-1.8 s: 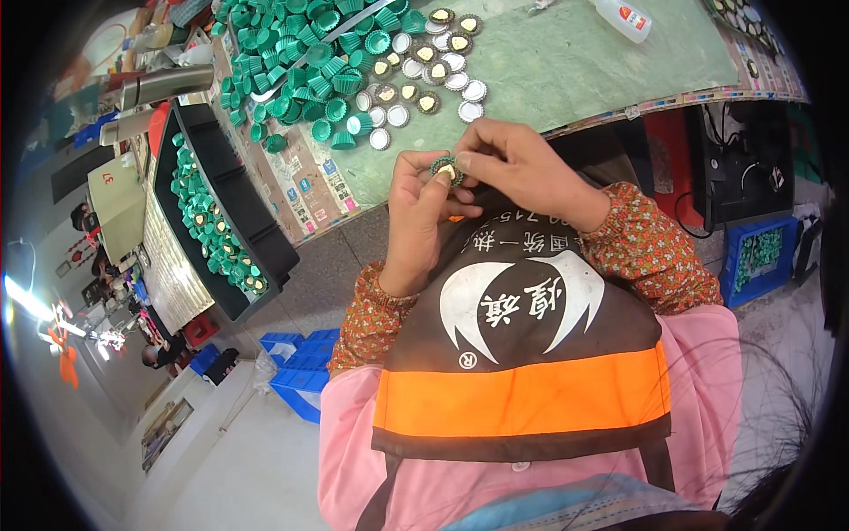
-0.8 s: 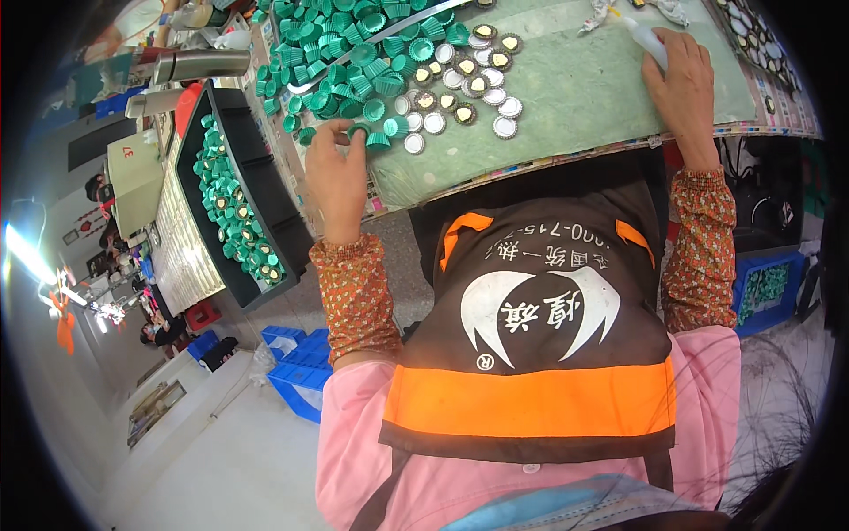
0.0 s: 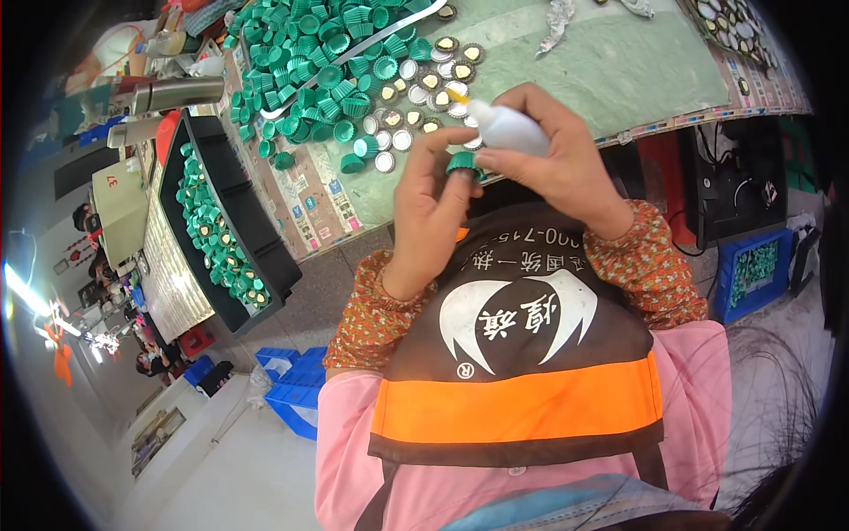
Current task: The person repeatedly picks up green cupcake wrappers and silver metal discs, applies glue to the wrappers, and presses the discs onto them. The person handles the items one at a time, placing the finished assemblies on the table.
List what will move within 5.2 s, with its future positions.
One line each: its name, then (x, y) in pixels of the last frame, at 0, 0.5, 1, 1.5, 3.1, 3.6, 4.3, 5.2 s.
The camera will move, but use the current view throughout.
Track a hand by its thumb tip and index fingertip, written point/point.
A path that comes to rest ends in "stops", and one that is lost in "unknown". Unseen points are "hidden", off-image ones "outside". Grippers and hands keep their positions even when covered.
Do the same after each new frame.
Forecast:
white glue bottle with yellow nozzle: (509, 129) (505, 147) (509, 127) (557, 19) (508, 216) (512, 211) (558, 146) (514, 195)
green cupcake wrapper: (463, 166) (468, 179) (462, 174) (418, 166) (443, 184) (446, 186) (422, 188) (416, 188)
left hand: (467, 166)/(463, 133) (468, 183)/(462, 157) (458, 189)/(465, 154) (400, 174)/(421, 143) (434, 197)/(442, 158) (433, 196)/(448, 168) (432, 199)/(410, 173) (433, 202)/(400, 187)
right hand: (487, 150)/(499, 124) (482, 172)/(496, 140) (487, 152)/(493, 137) (535, 25)/(560, 14) (490, 226)/(489, 193) (491, 221)/(505, 198) (541, 145)/(541, 127) (495, 214)/(500, 181)

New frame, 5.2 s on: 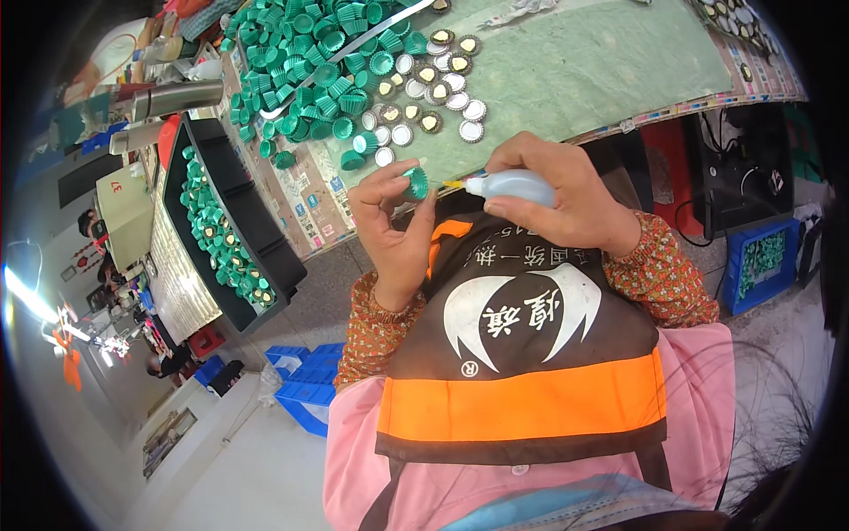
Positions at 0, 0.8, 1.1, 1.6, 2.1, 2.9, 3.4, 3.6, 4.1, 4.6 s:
white glue bottle with yellow nozzle: (515, 187) (609, 60) (594, 24) (600, 22) stops
green cupcake wrapper: (415, 183) (408, 170) (406, 165) (415, 162) (415, 173) (424, 168) (425, 166) (431, 171) (442, 178) (447, 181)
dark metal disc with cream center: (459, 64) (459, 64) (459, 64) (459, 62) (493, 69) (522, 87) (517, 91) (476, 141) (451, 178) (456, 180)
left hand: (435, 196)/(399, 182) (410, 187)/(401, 151) (400, 179)/(405, 139) (407, 177)/(411, 136) (408, 185)/(416, 147) (412, 178)/(430, 144) (412, 181)/(425, 143) (419, 186)/(430, 148) (442, 196)/(442, 160) (436, 190)/(450, 158)
right hand: (496, 207)/(500, 173) (592, 55)/(596, 44) (589, 22)/(591, 8) (481, 62)/(464, 50) (533, 81)/(540, 76) (539, 88)/(553, 77) (529, 102)/(526, 79) (494, 161)/(493, 129) (469, 195)/(467, 170) (475, 194)/(473, 174)

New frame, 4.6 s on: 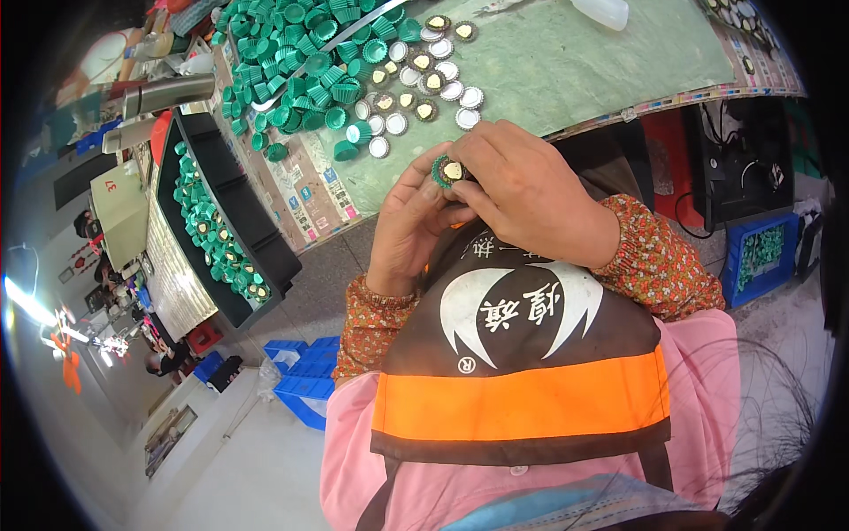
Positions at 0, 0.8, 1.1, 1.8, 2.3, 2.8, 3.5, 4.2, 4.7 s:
white glue bottle with yellow nozzle: (601, 11) (601, 11) (601, 11) (601, 11) (601, 11) (601, 11) outside (474, 136) (464, 163)
green cupcake wrapper: (345, 150) (345, 150) (345, 150) (345, 150) (345, 150) (345, 150) (345, 150) (446, 163) (464, 191)
dark metal disc with cream center: (452, 170) (450, 175) (449, 178) (452, 182) (447, 182) (443, 186) hidden hidden hidden
left hand: (432, 180)/(447, 147) (446, 186)/(449, 153) (445, 184)/(443, 161) (447, 185)/(448, 169) (439, 181)/(444, 167) (433, 180)/(437, 167) (341, 161)/(326, 145) (443, 161)/(440, 142) (445, 180)/(468, 159)
right hand: (472, 184)/(470, 163) (471, 194)/(460, 171) (470, 182)/(477, 165) (465, 189)/(477, 173) (461, 166)/(469, 172) (462, 167)/(469, 169) (598, 14)/outside (457, 164)/(461, 125) (472, 177)/(457, 143)

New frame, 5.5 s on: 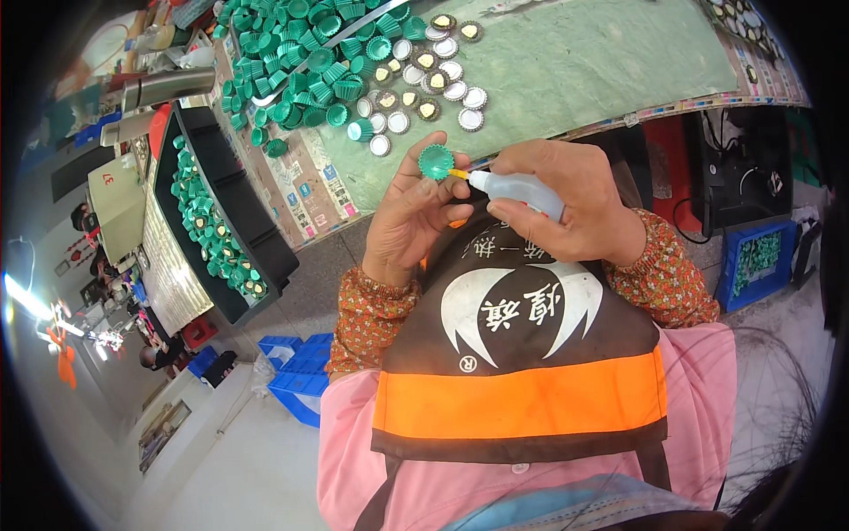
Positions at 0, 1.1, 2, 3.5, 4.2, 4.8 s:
white glue bottle with yellow nozzle: (520, 194) (511, 204) (571, 108) (607, 24) stops
green cupcake wrapper: (436, 162) (444, 172) (419, 167) (403, 151) (411, 150) (435, 162)
dark metal disc with cream center: (470, 31) (470, 31) (470, 31) (475, 37) (540, 73) (461, 158)
left hand: (429, 180)/(438, 134) (443, 190)/(444, 154) (430, 184)/(407, 152) (405, 170)/(398, 130) (400, 166)/(412, 126) (427, 176)/(438, 138)
right hand: (500, 207)/(502, 170) (492, 212)/(498, 184) (550, 109)/(555, 91) (486, 43)/(477, 34) (553, 80)/(552, 58) (478, 173)/(472, 144)

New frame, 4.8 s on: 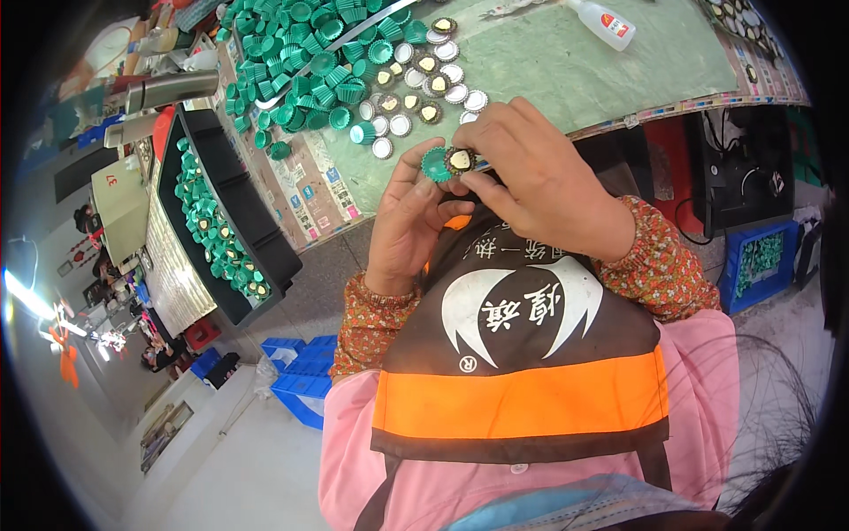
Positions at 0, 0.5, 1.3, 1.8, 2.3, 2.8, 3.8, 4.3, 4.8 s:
white glue bottle with yellow nozzle: (605, 24) (605, 24) (605, 24) (605, 24) (605, 24) (605, 24) (522, 81) (476, 135) (519, 167)
green cupcake wrapper: (436, 165) (445, 172) (452, 175) (455, 182) (458, 191) hidden hidden hidden hidden
green cupcake wrapper: (362, 133) (362, 133) (362, 133) (362, 133) (362, 133) (362, 133) (382, 151) (459, 172) (431, 158)
dark metal disc with cream center: (460, 159) (455, 174) (455, 180) (457, 187) (458, 192) hidden hidden hidden hidden
left hand: (428, 178)/(439, 140) (445, 191)/(447, 152) (450, 186)/(449, 164) (453, 187)/(452, 174) (455, 187)/(454, 178) (208, 236)/(211, 207) (353, 151)/(379, 134) (443, 172)/(456, 145) (396, 161)/(429, 132)
right hand: (478, 175)/(472, 146) (473, 187)/(468, 164) (476, 187)/(480, 164) (466, 188)/(476, 181) (467, 182)/(478, 185) (591, 38)/(600, 16) (508, 101)/(506, 74) (461, 154)/(470, 117) (504, 186)/(503, 140)

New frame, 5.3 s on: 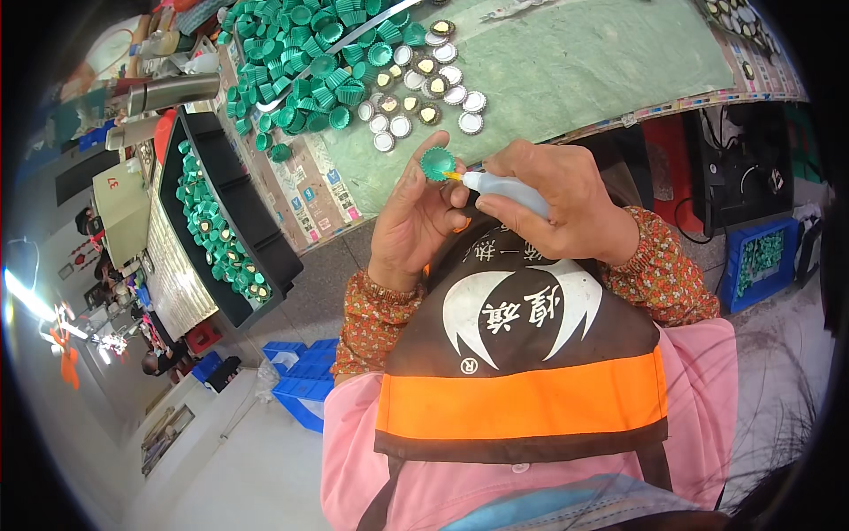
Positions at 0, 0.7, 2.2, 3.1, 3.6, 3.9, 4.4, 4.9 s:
white glue bottle with yellow nozzle: (511, 194) (510, 193) (581, 87) (592, 60) (593, 28) (598, 27) (607, 25) (607, 25)
green cupcake wrapper: (438, 165) (443, 168) (421, 170) (415, 170) (404, 163) (409, 161) (406, 164) (426, 158)
dark metal disc with cream center: (442, 28) (442, 28) (442, 28) (442, 28) (442, 28) (442, 28) (488, 54) (537, 88)
left hand: (408, 167)/(441, 137) (417, 173)/(449, 150) (431, 189)/(406, 159) (430, 186)/(399, 162) (411, 181)/(384, 149) (413, 178)/(393, 147) (410, 181)/(390, 150) (413, 172)/(415, 135)
right hand: (487, 205)/(500, 179) (487, 205)/(503, 177) (566, 90)/(571, 71) (577, 65)/(584, 40) (580, 31)/(589, 9) (548, 19)/outside (477, 31)/(460, 24) (542, 88)/(537, 61)

